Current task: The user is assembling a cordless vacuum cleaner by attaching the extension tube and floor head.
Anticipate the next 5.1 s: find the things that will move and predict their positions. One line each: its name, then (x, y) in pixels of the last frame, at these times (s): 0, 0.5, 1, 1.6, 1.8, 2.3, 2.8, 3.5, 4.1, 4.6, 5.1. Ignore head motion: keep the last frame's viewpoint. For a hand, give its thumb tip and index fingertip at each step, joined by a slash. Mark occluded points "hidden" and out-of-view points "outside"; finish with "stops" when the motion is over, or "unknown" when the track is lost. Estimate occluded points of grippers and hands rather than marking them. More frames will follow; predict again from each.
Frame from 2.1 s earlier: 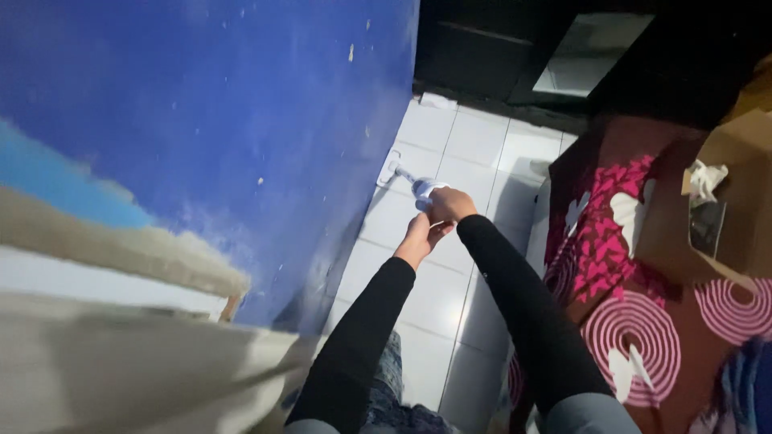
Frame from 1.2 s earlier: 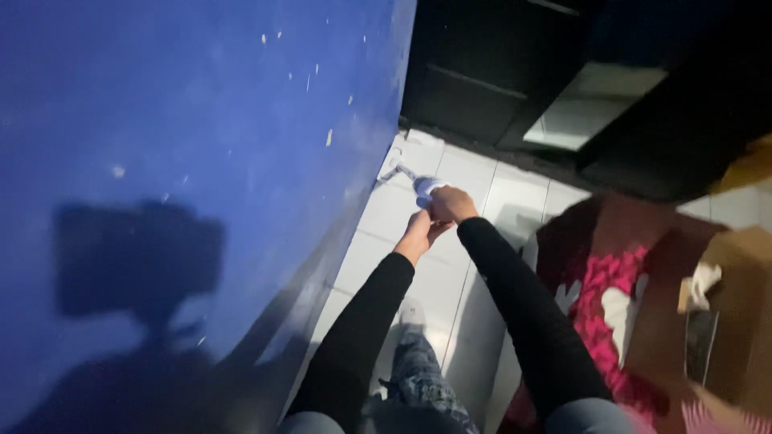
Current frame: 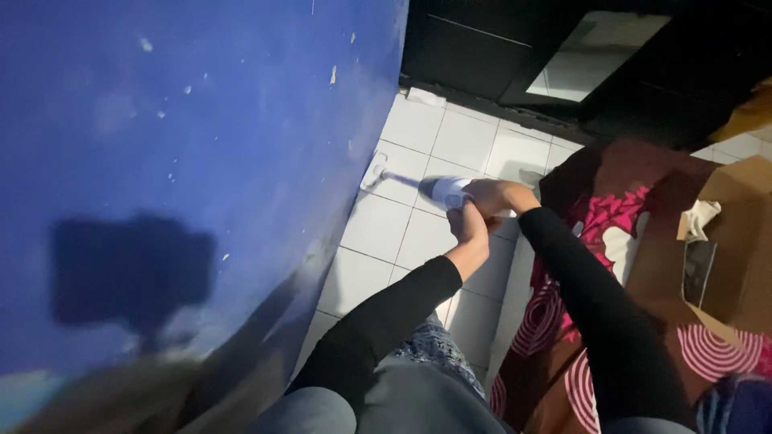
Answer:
white cordless stick vacuum cleaner: (437, 189) (448, 234) (480, 301) (460, 354) (449, 385) outside outside outside (461, 352) (492, 247) (494, 208)
left hand: (467, 195)/(474, 201) (476, 237)/(483, 245) (515, 322)/(510, 324) (477, 383)/(471, 376) (473, 422)/(467, 412) outside outside outside (460, 391)/(452, 375) (490, 286)/(477, 276) (490, 243)/(478, 238)
right hand: (472, 213)/(473, 208) (478, 254)/(478, 246) (506, 335)/(512, 323) (460, 393)/(470, 386) (453, 416)/(464, 408) outside outside outside (440, 389)/(452, 385) (474, 278)/(482, 277) (479, 236)/(486, 236)

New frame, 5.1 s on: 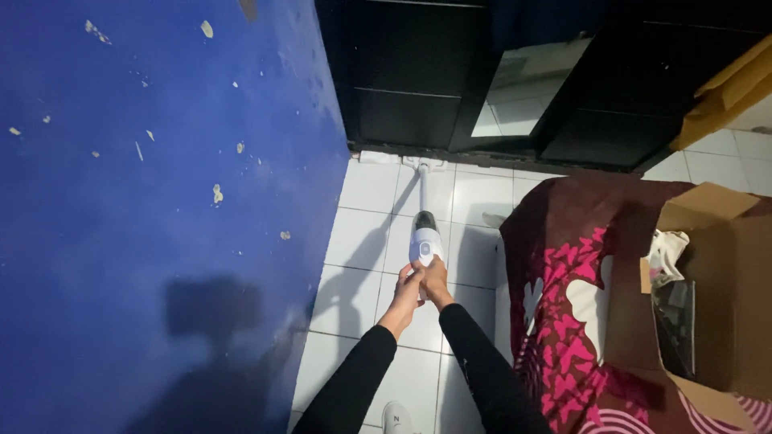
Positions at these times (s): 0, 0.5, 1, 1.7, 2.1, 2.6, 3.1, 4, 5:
white cordless stick vacuum cleaner: (425, 229) (432, 293) outside outside (454, 373) (479, 254) (466, 242) (451, 256) (453, 278)
left hand: (422, 269)/(415, 263) (431, 340)/(422, 325) outside outside (459, 419)/(451, 401) (481, 293)/(473, 285) (458, 281)/(451, 277) (457, 300)/(454, 298) (461, 316)/(462, 315)
right hand: (415, 261)/(426, 258) (419, 331)/(431, 330) outside outside (440, 405)/(444, 405) (465, 285)/(471, 286) (446, 278)/(451, 276) (443, 297)/(448, 293) (448, 329)/(454, 315)

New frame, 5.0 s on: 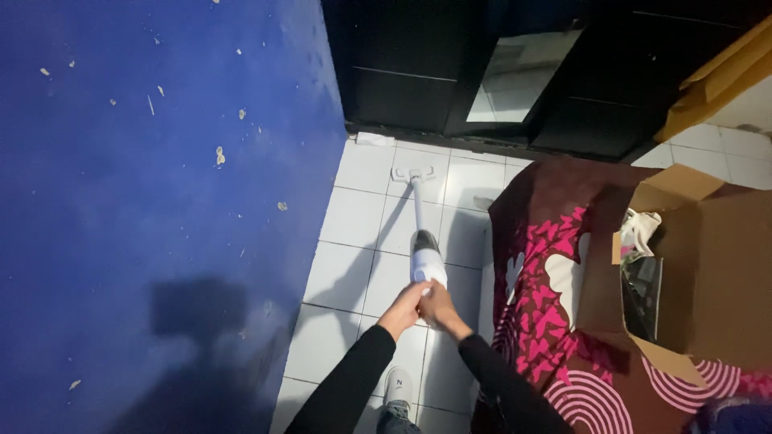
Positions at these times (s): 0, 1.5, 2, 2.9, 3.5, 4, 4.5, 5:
white cordless stick vacuum cleaner: (425, 247) (358, 235) (365, 213) (409, 409) outside outside outside outside
left hand: (431, 281)/(433, 283) (366, 270)/(366, 265) (372, 247)/(370, 240) outside outside outside outside outside
right hand: (418, 293)/(424, 282) (352, 272)/(354, 269) (363, 246)/(374, 242) outside outside outside outside outside

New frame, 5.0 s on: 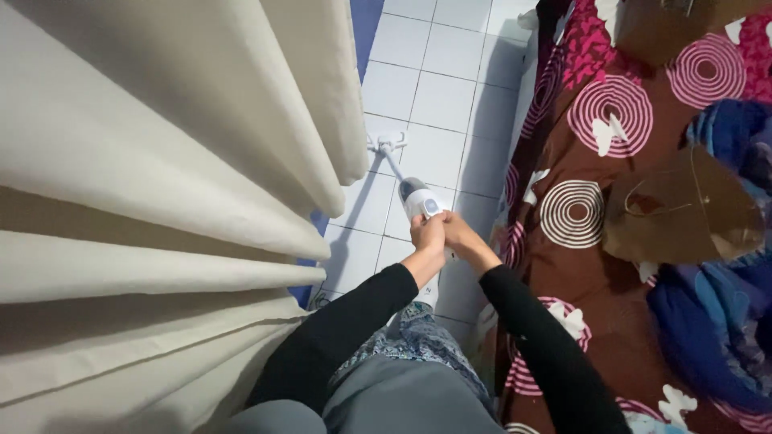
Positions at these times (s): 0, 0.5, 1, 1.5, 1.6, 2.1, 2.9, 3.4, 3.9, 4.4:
white cordless stick vacuum cleaner: (415, 194) (390, 204) (404, 244) (411, 227) (416, 228) (439, 233) (486, 263) (473, 250) (452, 230) (476, 152)
left hand: (443, 212)/(435, 212) (414, 218)/(407, 220) (444, 262)/(433, 260) (443, 248)/(430, 246) (448, 249)/(438, 248) (472, 260)/(459, 252) (532, 304)/(512, 292) (492, 293)/(485, 278) (466, 269)/(454, 261) (476, 177)/(470, 165)
right hand: (424, 224)/(422, 224) (400, 232)/(410, 228) (432, 276)/(440, 269) (428, 259)/(434, 261) (433, 262)/(438, 263) (453, 265)/(455, 268) (514, 309)/(515, 305) (473, 289)/(475, 285) (448, 253)/(445, 255) (470, 170)/(461, 177)

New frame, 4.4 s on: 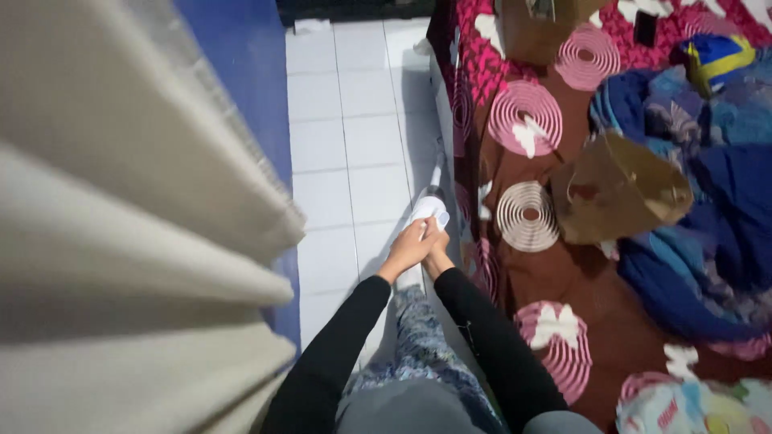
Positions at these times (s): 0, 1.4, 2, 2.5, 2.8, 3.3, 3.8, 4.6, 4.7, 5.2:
white cordless stick vacuum cleaner: (429, 204) (427, 83) (426, 75) (423, 78) (410, 100) (390, 149) (378, 107) (362, 25) (359, 15) (347, 19)
left hand: (437, 233)/(428, 220) (442, 98)/(436, 110) (440, 90)/(432, 91) (431, 101)/(428, 113) (426, 117)/(422, 124) (404, 171)/(402, 172) (389, 127)/(383, 137) (369, 41)/(368, 50) (368, 39)/(365, 47) (352, 51)/(353, 61)
right hand: (429, 218)/(422, 226) (433, 111)/(430, 117) (425, 100)/(431, 108) (421, 101)/(422, 105) (412, 129)/(414, 134) (390, 174)/(402, 174) (376, 137)/(389, 133) (360, 45)/(370, 46) (358, 35)/(364, 39) (343, 41)/(346, 44)

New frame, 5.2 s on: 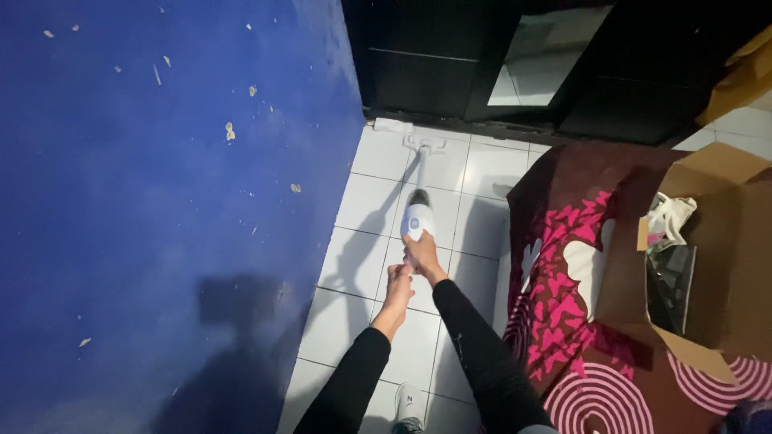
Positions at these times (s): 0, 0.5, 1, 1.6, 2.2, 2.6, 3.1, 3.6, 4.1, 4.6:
white cordless stick vacuum cleaner: (419, 206) (386, 220) (382, 246) (357, 418) outside outside outside outside outside outside
left hand: (408, 264)/(408, 267) (383, 296)/(378, 288) (374, 320)/(373, 310) outside outside outside outside outside outside outside
right hand: (404, 236)/(408, 235) (379, 249)/(383, 247) (377, 274)/(378, 274) outside outside outside outside outside outside outside

